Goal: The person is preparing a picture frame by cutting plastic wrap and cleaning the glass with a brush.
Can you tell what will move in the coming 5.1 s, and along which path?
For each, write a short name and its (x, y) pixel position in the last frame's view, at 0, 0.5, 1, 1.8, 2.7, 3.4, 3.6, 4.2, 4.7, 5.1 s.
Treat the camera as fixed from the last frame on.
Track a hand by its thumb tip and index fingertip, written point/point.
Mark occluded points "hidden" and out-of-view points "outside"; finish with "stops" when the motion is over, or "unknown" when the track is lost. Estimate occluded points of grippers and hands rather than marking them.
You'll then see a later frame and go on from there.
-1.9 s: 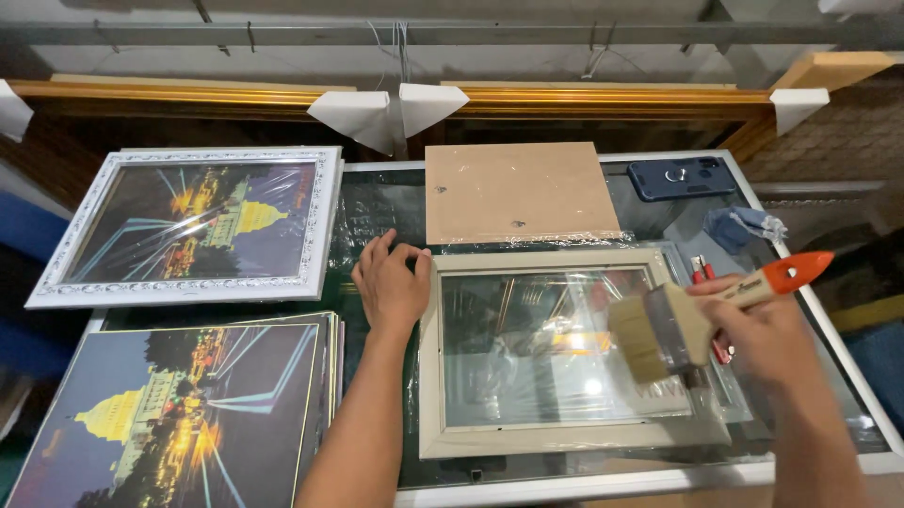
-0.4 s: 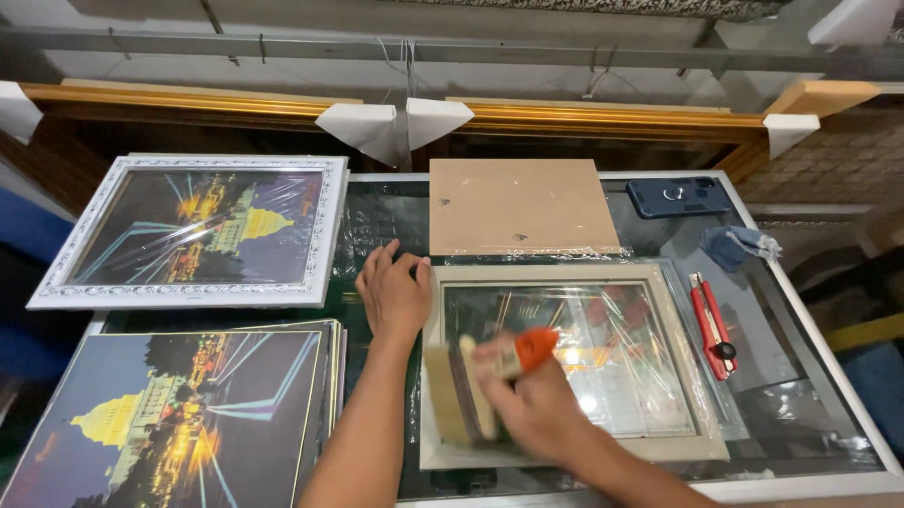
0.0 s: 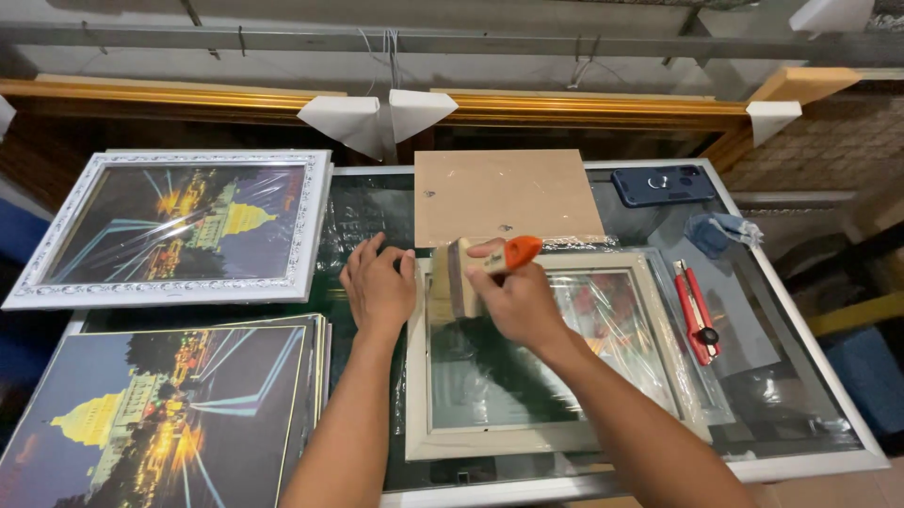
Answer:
wide paintbrush with orange-tipped wooden handle: (477, 271) (631, 275) (621, 290) (506, 298) (490, 411) (670, 351) (478, 347) (501, 310) (607, 285) (589, 249)
right hand: (481, 277)/(479, 262) (644, 299)/(628, 286) (621, 318)/(607, 308) (516, 322)/(504, 303) (486, 426)/(476, 413) (634, 347)/(632, 332) (477, 347)/(475, 321) (504, 312)/(497, 292) (576, 286)/(573, 272) (577, 247)/(571, 233)

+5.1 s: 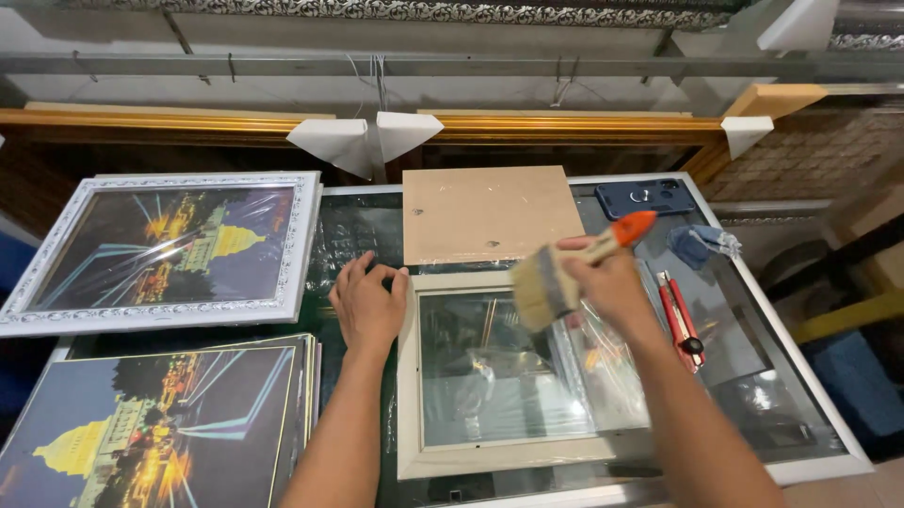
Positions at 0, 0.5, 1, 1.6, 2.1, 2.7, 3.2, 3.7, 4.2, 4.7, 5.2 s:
wide paintbrush with orange-tipped wooden handle: (579, 265) (638, 345) (589, 317) (523, 396) (475, 388) (456, 410) (570, 400) (586, 350) (655, 353) (477, 339) (613, 289)
right hand: (568, 263)/(561, 250) (643, 368)/(622, 346) (588, 339)/(569, 319) (521, 419)/(499, 395) (467, 398)/(450, 391) (455, 428)/(429, 409) (561, 395)/(549, 374) (563, 349)/(557, 323) (640, 346)/(628, 337) (478, 336)/(470, 313) (591, 288)/(592, 273)

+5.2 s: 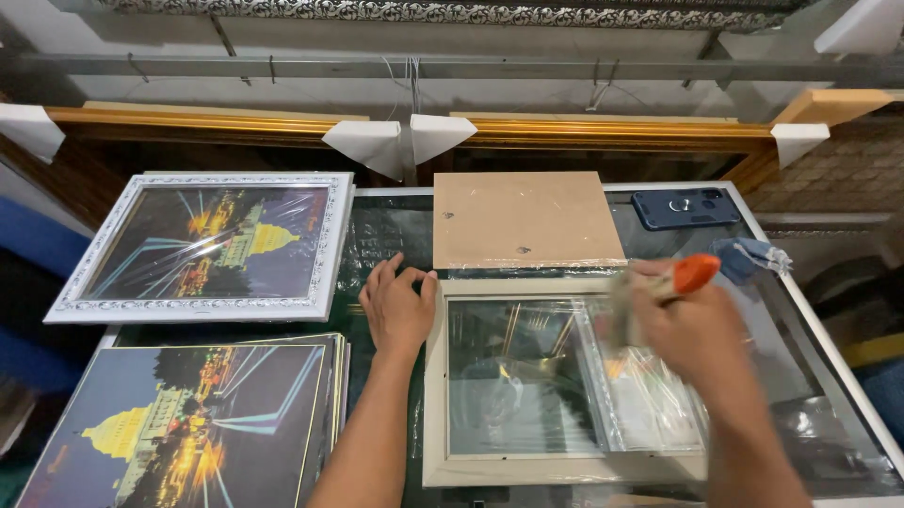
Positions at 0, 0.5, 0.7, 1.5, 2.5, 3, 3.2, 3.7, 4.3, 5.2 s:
wide paintbrush with orange-tipped wooden handle: (653, 296) (681, 278) (714, 309) (489, 328) (492, 396) (521, 338) (519, 462) (658, 390) (652, 408) (598, 392)
left hand: (432, 277)/(425, 281) (433, 275)/(425, 279) (433, 277)/(427, 281) (431, 276)/(424, 280) (433, 279)/(426, 282) (440, 281)/(428, 282) (444, 280)/(431, 272) (656, 428)/(655, 378) (647, 415)/(653, 383) (590, 393)/(588, 360)
right hand: (630, 294)/(630, 279) (668, 274)/(659, 259) (703, 307)/(696, 286) (476, 337)/(472, 308) (490, 394)/(475, 380) (525, 344)/(514, 331) (542, 460)/(522, 436) (684, 254)/(664, 240) (651, 264)/(642, 257) (641, 266)/(637, 261)

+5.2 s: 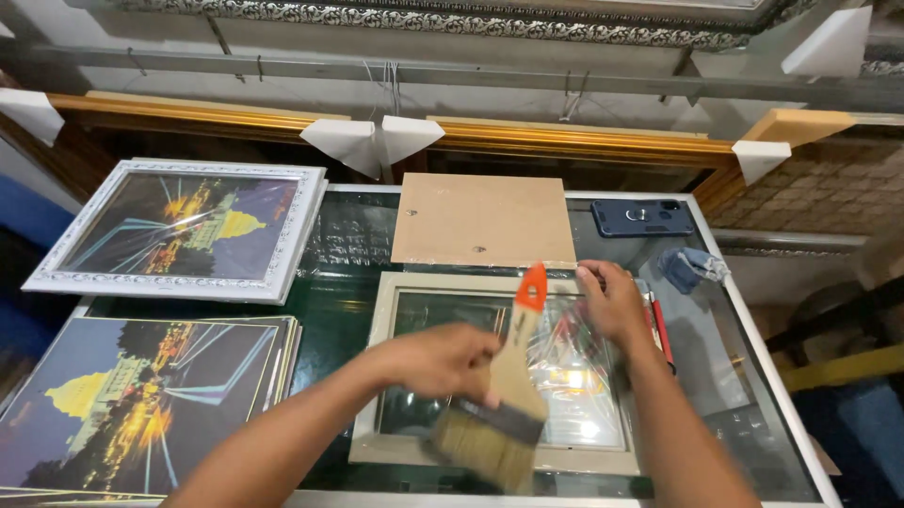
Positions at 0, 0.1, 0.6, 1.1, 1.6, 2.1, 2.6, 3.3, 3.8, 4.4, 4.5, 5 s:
wide paintbrush with orange-tipped wooden handle: (506, 387) (496, 402) (456, 382) (412, 356) (481, 321) (503, 339) (570, 348) (564, 322) (556, 352) (552, 414) (511, 341) (528, 423)
left hand: (496, 386)/(502, 355) (490, 403)/(491, 377) (446, 391)/(449, 367) (405, 360)/(406, 341) (470, 334)/(461, 316) (493, 363)/(493, 336) (560, 372)/(552, 344) (543, 319)/(550, 311) (539, 374)/(535, 354) (530, 432)/(528, 408) (521, 369)/(525, 350) (503, 443)/(504, 417)
right hand: (581, 272)/(581, 267) (579, 272)/(580, 267) (578, 271)/(580, 266) (575, 277)/(572, 278) (578, 288)/(567, 281) (580, 292)/(567, 282) (576, 290)/(564, 281) (580, 289)/(564, 281) (575, 290)/(564, 279) (570, 300)/(564, 284) stops

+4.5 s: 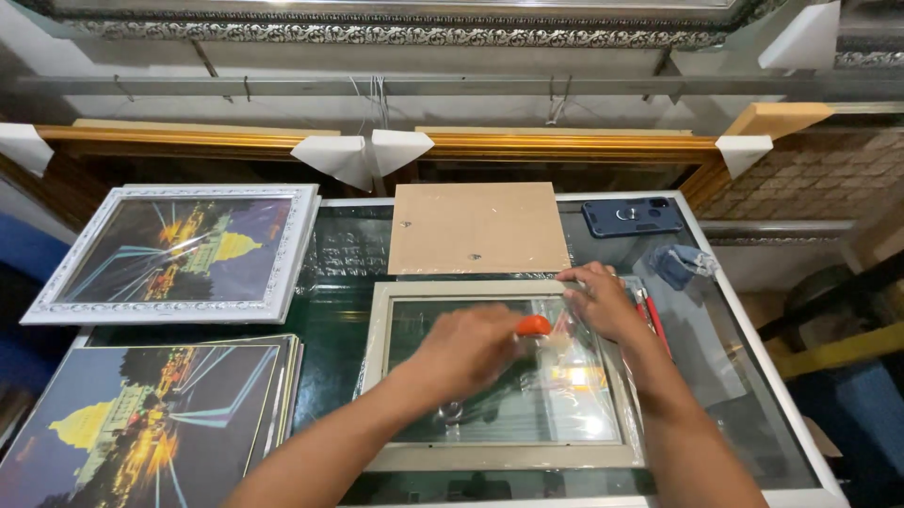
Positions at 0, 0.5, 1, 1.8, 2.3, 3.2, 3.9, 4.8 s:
wide paintbrush with orange-tipped wooden handle: (508, 339) (528, 418) (495, 428) (438, 328) (417, 455) (478, 394) (565, 377) (562, 345)
left hand: (519, 365)/(523, 347) (504, 439)/(504, 414) (486, 433)/(504, 416) (412, 348)/(434, 325) (389, 449)/(416, 413) (488, 400)/(480, 361) (572, 382)/(565, 352) (568, 353)/(566, 322)

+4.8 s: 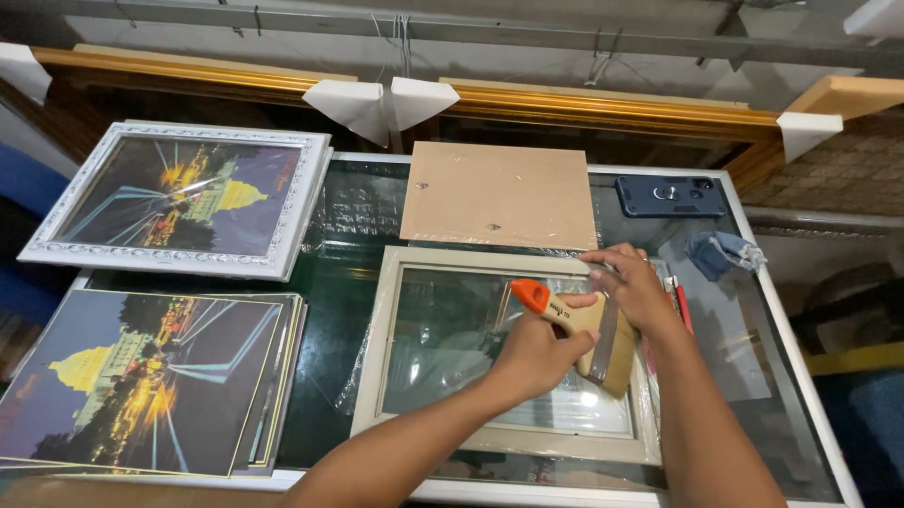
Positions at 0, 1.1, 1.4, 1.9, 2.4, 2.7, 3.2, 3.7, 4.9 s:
wide paintbrush with orange-tipped wooden handle: (582, 327) (453, 282) (392, 282) (413, 398) (425, 454) (487, 313) (535, 305) (586, 333) (572, 377)
left hand: (589, 337)/(589, 303) (454, 289)/(457, 259) (387, 303)/(406, 262) (393, 427)/(431, 386) (410, 468)/(440, 441) (466, 339)/(499, 308) (521, 337)/(545, 296) (552, 351)/(602, 325) (579, 359)/(567, 341)
right hand: (594, 274)/(583, 258) (597, 268)/(584, 256) (594, 270)/(582, 258) (593, 271)/(581, 258) (589, 275)/(582, 260) (591, 273)/(584, 259) (590, 273)/(583, 260) (590, 272)/(583, 257) (625, 237)/(586, 257)

